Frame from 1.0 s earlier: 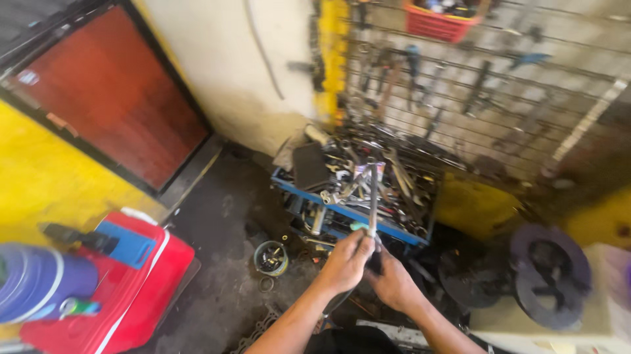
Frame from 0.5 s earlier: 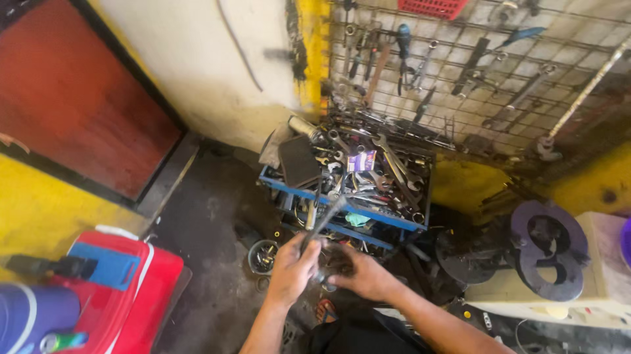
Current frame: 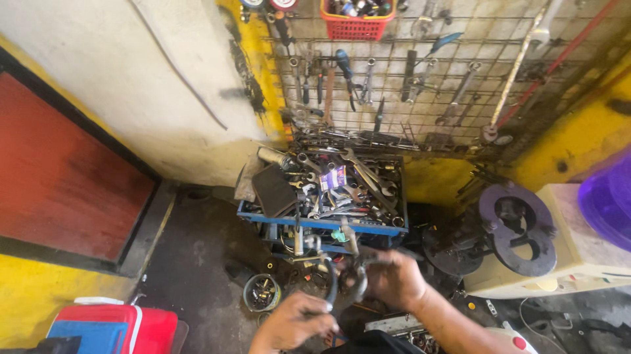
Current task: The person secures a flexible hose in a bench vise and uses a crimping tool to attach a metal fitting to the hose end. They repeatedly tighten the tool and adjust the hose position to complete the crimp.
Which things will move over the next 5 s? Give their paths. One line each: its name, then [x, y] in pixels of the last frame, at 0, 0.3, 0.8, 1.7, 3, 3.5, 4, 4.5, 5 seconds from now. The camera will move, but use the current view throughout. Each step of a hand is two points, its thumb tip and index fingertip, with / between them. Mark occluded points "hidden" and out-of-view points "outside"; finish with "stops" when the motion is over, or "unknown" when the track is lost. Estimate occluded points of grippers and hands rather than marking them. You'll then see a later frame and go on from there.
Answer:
black rubber hose with metal fittings: [340, 280] [390, 297] [416, 333] [373, 272] [328, 192] [478, 266] [557, 331] [584, 349] outside
black-handled pick tool: hidden hidden hidden hidden [401, 200] [489, 270] [550, 306] [573, 303] [577, 297]
left hand: [330, 323]/[331, 330] [399, 342]/[395, 330] [413, 341]/[398, 302] [365, 289]/[323, 253] [358, 155]/[338, 149] [514, 217]/[481, 208] [598, 262]/[562, 252] [624, 265]/[587, 254] [562, 235]/[540, 231]
right hand: [379, 251]/[346, 250] [374, 265]/[366, 267] [422, 338]/[403, 329] [443, 196]/[438, 173] [397, 203]/[394, 190] [490, 275]/[492, 224] [555, 311]/[555, 252] [577, 309]/[570, 251] [565, 289]/[589, 246]

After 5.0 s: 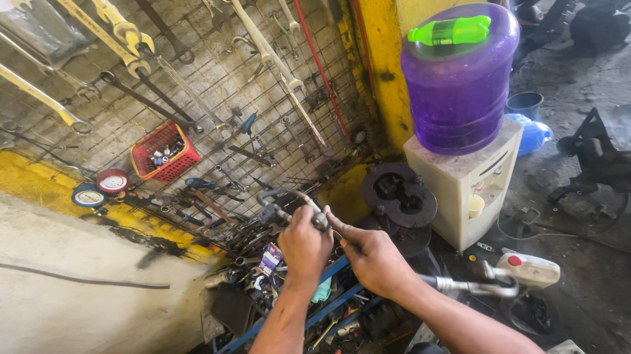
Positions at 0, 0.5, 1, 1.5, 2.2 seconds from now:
black rubber hose with metal fittings: [419, 279] [433, 292] [416, 288] [380, 275] [348, 276]
black-handled pick tool: [347, 242] hidden hidden hidden [530, 218]
left hand: [326, 209]/[315, 216] [329, 217]/[320, 224] [335, 218]/[327, 230] [341, 235]/[330, 248] [246, 243]/[245, 257]
right hand: [340, 242]/[328, 210] [345, 245]/[328, 213] [351, 255]/[337, 217] [370, 219]/[364, 207] [516, 220]/[509, 213]

